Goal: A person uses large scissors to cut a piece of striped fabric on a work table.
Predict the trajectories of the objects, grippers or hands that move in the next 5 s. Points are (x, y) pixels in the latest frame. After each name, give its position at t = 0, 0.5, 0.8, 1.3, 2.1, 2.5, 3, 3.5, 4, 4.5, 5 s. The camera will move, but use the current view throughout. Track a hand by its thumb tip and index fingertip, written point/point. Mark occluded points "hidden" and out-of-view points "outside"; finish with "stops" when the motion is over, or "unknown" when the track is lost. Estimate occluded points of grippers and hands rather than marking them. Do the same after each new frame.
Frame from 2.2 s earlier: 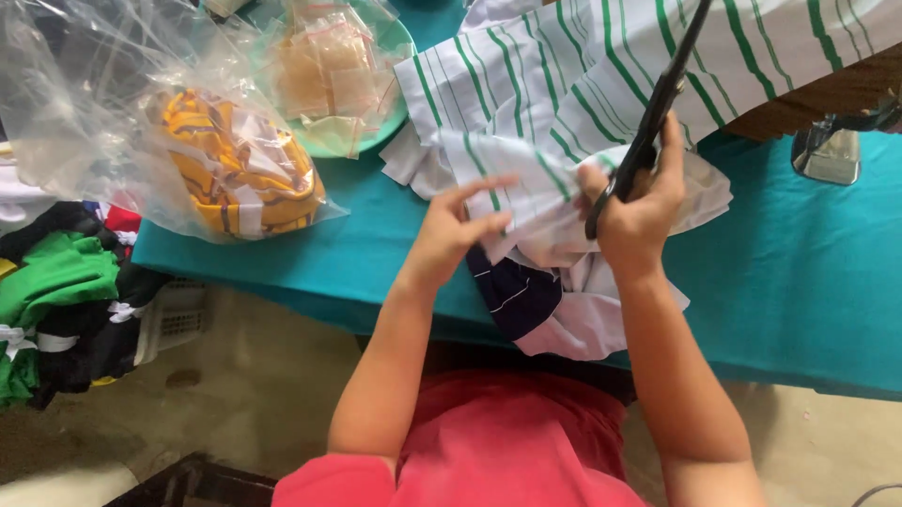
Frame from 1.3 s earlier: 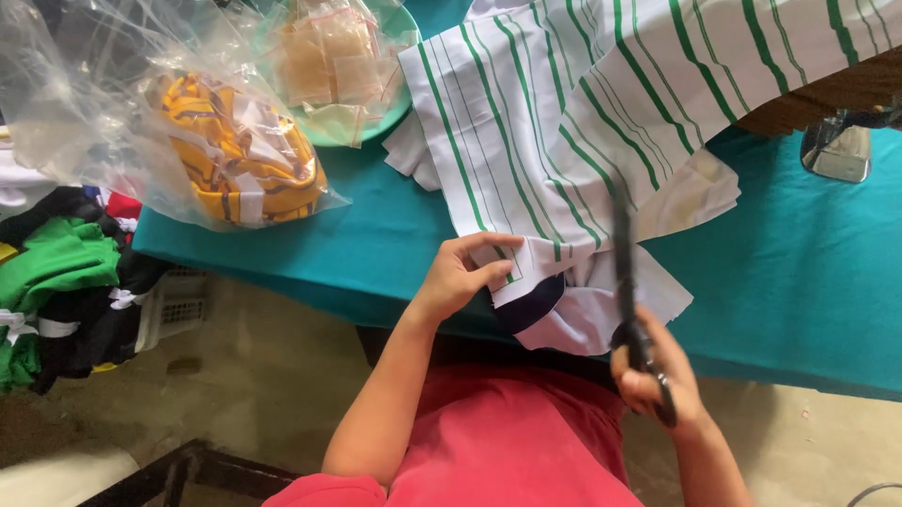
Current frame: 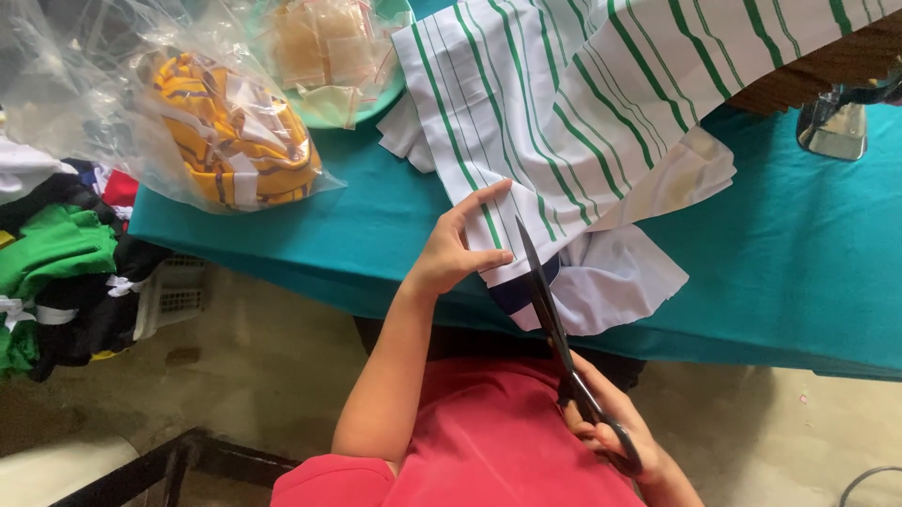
large black scissors: (557, 335) (548, 336) (544, 336) (545, 336) (545, 334) (547, 331) (541, 333) (542, 324) (534, 320) (529, 310) (527, 304)
left hand: (514, 256)/(510, 190) (515, 258)/(508, 186) (514, 258)/(507, 184) (517, 264)/(508, 185) (515, 266)/(507, 186) (514, 267)/(507, 184) (511, 265)/(503, 186) (509, 238)/(506, 194) (512, 254)/(494, 172) (510, 258)/(492, 173) (494, 215)/(493, 176)
right hand: (591, 427)/(559, 351) (565, 420)/(539, 344) (560, 416)/(532, 346) (559, 416)/(530, 348) (560, 418)/(533, 346) (566, 418)/(534, 345) (536, 407)/(532, 343) (541, 404)/(531, 338) (543, 403)/(524, 329) (522, 389)/(518, 325) (522, 386)/(520, 322)

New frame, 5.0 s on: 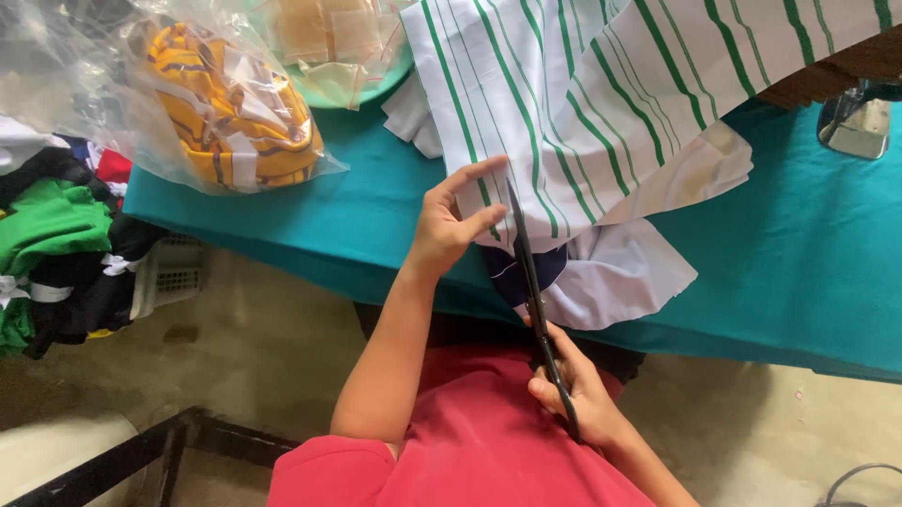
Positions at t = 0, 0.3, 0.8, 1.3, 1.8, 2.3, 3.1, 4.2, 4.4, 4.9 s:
large black scissors: (534, 299) (534, 296) (530, 290) (525, 289) (525, 279) (525, 278) (518, 270) stops
narrow green-striped fabric strip: hidden hidden hidden (482, 219) (480, 210) (481, 202) (475, 202) (471, 202) stops
left hand: (504, 207)/(505, 166) (517, 240)/(498, 149) (515, 250)/(489, 148) (496, 202)/(497, 159) (508, 241)/(481, 143) (498, 215)/(490, 149) (502, 229)/(473, 127) (498, 240)/(469, 131) (502, 244)/(472, 133) (492, 215)/(476, 142)
right hand: (527, 382)/(526, 316) (531, 382)/(522, 311) (515, 370)/(515, 309) (536, 386)/(519, 307) (532, 378)/(517, 295) (519, 362)/(518, 296) (521, 363)/(509, 289) (524, 377)/(505, 295) (521, 373)/(505, 296) (508, 359)/(506, 295)

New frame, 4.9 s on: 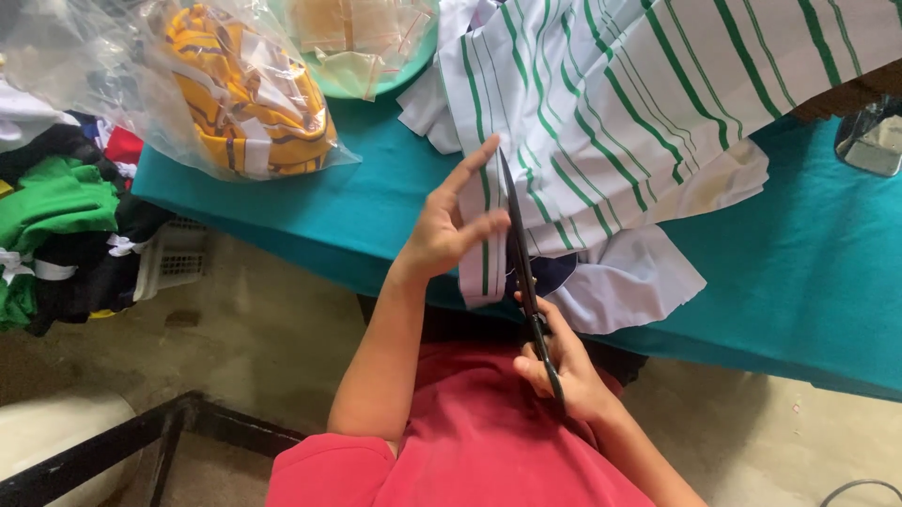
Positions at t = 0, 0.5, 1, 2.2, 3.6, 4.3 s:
large black scissors: (524, 275) (519, 267) (522, 253) (522, 243) stops
left hand: (507, 216)/(495, 142) (487, 185)/(475, 116) (505, 174)/(483, 97) (511, 181)/(483, 97) (521, 214)/(484, 94) (498, 171)/(484, 87)
right hand: (515, 361)/(515, 296) (542, 366)/(526, 285) (538, 362)/(523, 279) (521, 336)/(528, 269) (513, 337)/(528, 265) (535, 350)/(536, 271)

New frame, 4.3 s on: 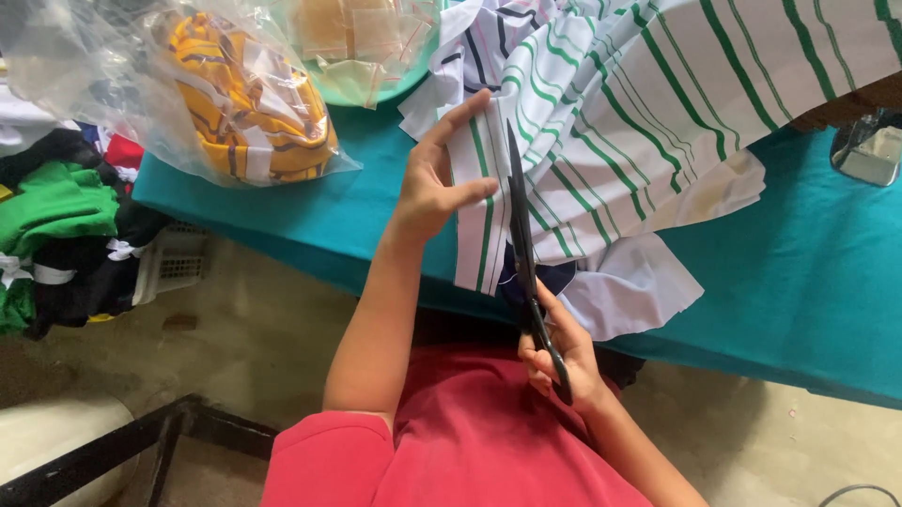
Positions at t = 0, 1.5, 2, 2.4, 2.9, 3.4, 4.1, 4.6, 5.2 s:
large black scissors: (524, 253) (516, 255) (517, 255) (518, 249) (518, 255) (514, 253) (515, 248) (513, 248) (506, 238)
left hand: (498, 182)/(485, 99) (489, 162)/(487, 105) (505, 186)/(479, 91) (511, 216)/(480, 101) (510, 210)/(483, 107) (487, 163)/(480, 107) (497, 207)/(471, 105) (483, 166)/(454, 90) (462, 164)/(482, 158)
right hand: (535, 359)/(535, 279) (515, 354)/(528, 280) (520, 356)/(527, 278) (525, 357)/(525, 273) (513, 346)/(527, 274) (522, 361)/(522, 281) (521, 354)/(525, 275) (514, 355)/(525, 277) (503, 343)/(514, 267)

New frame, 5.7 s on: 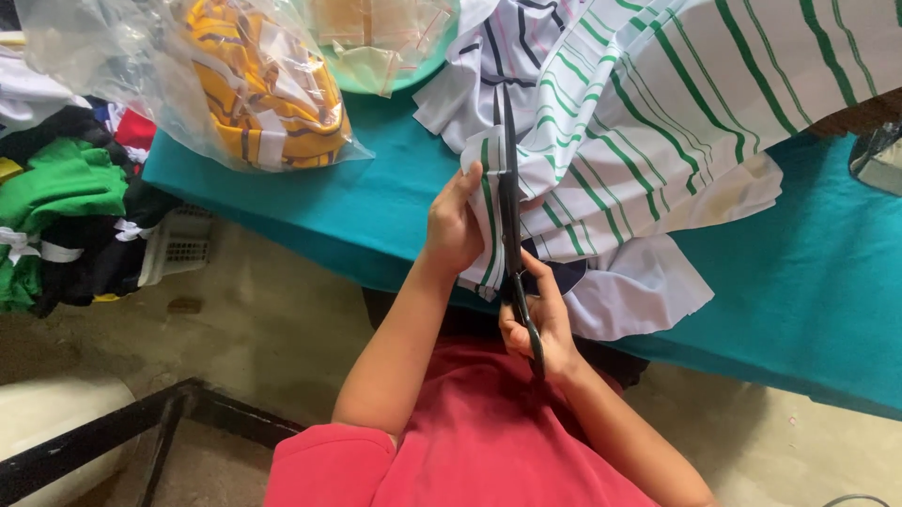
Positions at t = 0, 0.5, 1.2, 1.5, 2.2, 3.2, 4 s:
large black scissors: (510, 225) (515, 221) (518, 213) (563, 198) (701, 177) stops
white fabric with green stripes: (644, 117) (645, 119) (648, 118) (722, 59) stops
narrow green-striped fabric strip: (485, 211) (490, 214) (496, 216) (495, 225) (572, 207) (597, 223) (565, 253)
left hand: (477, 163)/(498, 160) (484, 165)/(500, 169) (492, 170)/(512, 161) (525, 185)/(527, 177) (592, 170)/(613, 162) (625, 238)/(582, 230) (598, 241)/(592, 228)
right hand: (505, 331)/(515, 250) (510, 328)/(521, 249) (505, 309)/(521, 246) (546, 287)/(575, 212) (604, 264)/(638, 196) (539, 241)/(548, 210) (551, 269)/(530, 260)

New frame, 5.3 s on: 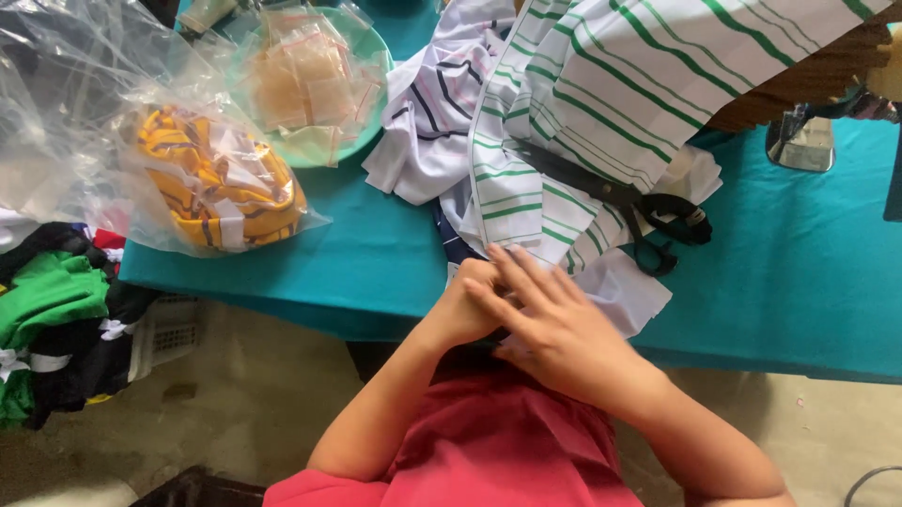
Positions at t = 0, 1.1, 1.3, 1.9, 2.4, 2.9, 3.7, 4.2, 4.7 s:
narrow green-striped fabric strip: (507, 303) (525, 289) (517, 292) hidden hidden hidden hidden hidden hidden
left hand: (538, 295)/(535, 297) (492, 245)/(492, 265) (494, 300)/(495, 305) (430, 255)/(405, 284) (441, 256)/(412, 290) (487, 256)/(470, 229) (511, 254)/(500, 211) (507, 251)/(495, 217) (506, 247)/(495, 216)
right hand: (499, 356)/(468, 281) (531, 283)/(511, 276) (512, 270)/(507, 272) outside (506, 251)/(493, 225) (612, 270)/(658, 227) (609, 266)/(641, 234) stops

